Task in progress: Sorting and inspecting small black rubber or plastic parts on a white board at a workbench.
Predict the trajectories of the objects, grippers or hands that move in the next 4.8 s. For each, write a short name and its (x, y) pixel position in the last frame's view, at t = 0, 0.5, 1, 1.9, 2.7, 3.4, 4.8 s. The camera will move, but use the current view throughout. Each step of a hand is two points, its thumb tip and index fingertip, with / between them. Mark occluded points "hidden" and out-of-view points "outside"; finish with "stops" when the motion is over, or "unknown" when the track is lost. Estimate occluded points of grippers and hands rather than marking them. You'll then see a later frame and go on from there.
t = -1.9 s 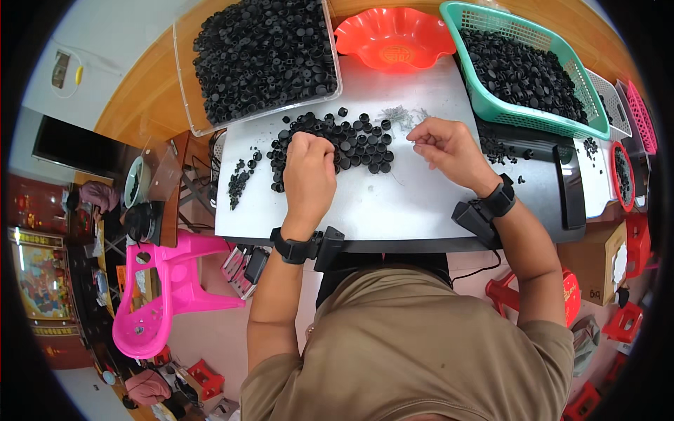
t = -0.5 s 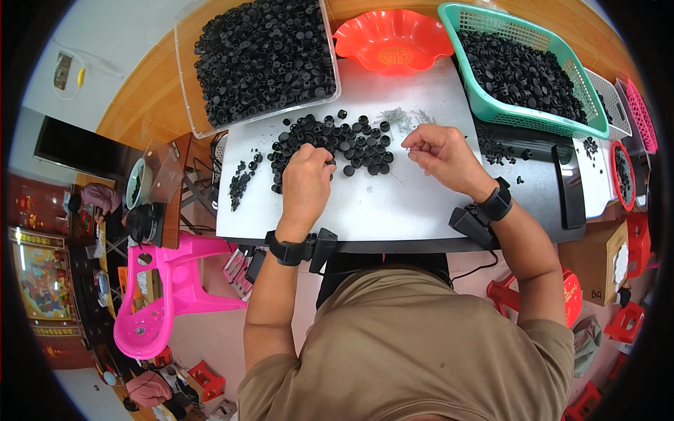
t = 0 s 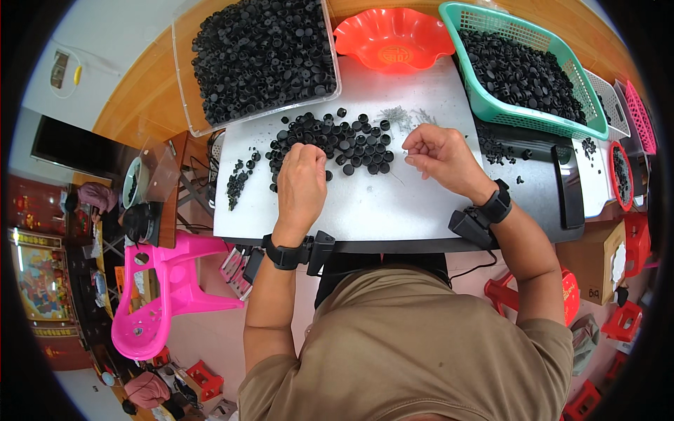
small black plastic wheel: (329, 176) (326, 176) (331, 170) (322, 170) (380, 178) (386, 176) (394, 168)
thin metal axle pin: (406, 154) (405, 156) (403, 158) (402, 159) (388, 176) (393, 174) (400, 166)
left hand: (320, 160)/(318, 158) (326, 181)/(323, 169) (327, 178)/(326, 164) (325, 175)/(324, 168) (376, 184)/(376, 161) (384, 180)/(378, 153) (401, 173)/(389, 138)
right hand: (410, 158)/(409, 151) (411, 161)/(408, 155) (409, 163)/(407, 158) (409, 165)/(407, 160) (397, 180)/(394, 177) (405, 178)/(397, 172) (405, 157)/(396, 166)

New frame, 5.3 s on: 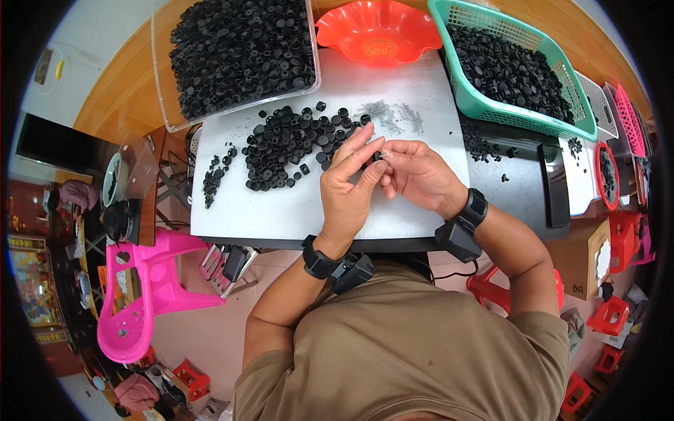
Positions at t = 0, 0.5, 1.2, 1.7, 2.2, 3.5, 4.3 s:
small black plastic wheel: (377, 157) (383, 152) (391, 145) (384, 159) (378, 160) (375, 167) (380, 164)
small black plastic wheel: hidden hidden (303, 168) (335, 167) (365, 156) (366, 166) (370, 163)
left hand: (383, 163)/(382, 141) (385, 159)/(390, 141) (304, 173)/(296, 159) (340, 177)/(335, 158) (365, 160)/(367, 143) (358, 170)/(362, 156) (362, 169)/(366, 151)
right hand: (390, 150)/(379, 156) (389, 153)/(380, 160) (402, 138)/(390, 135) (392, 156)/(385, 153) (386, 162)/(377, 154) (379, 172)/(376, 163) (383, 173)/(385, 165)

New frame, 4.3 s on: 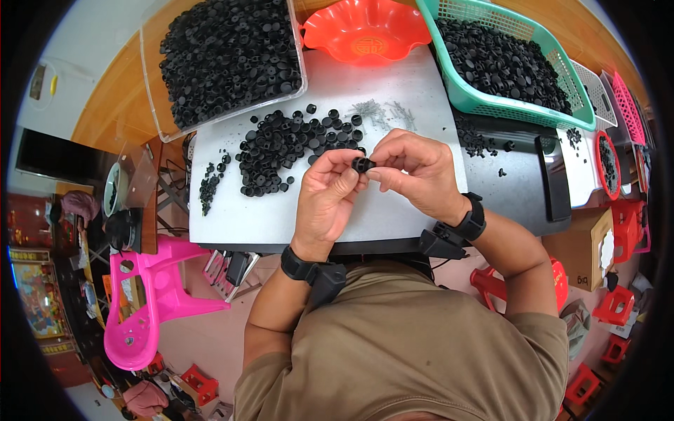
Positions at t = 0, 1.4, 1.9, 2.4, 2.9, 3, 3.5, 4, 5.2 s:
small black plastic wheel: (371, 165) (381, 155) (370, 162) (369, 163) (370, 163) (371, 164) (373, 167) (371, 158) hidden
left hand: (354, 171)/(357, 152) (352, 166)/(354, 148) (352, 167)/(356, 151) (359, 171)/(357, 150) (363, 171)/(361, 154) (364, 171)/(363, 154) (366, 171)/(365, 156) (360, 164)/(362, 151) (285, 200)/(282, 196)
right hand: (375, 175)/(376, 166) (390, 148)/(385, 150) (379, 160)/(377, 158) (376, 161)/(374, 159) (378, 162)/(376, 160) (377, 162)/(376, 161) (376, 165)/(374, 154) (375, 160)/(369, 149) (404, 128)/(404, 126)

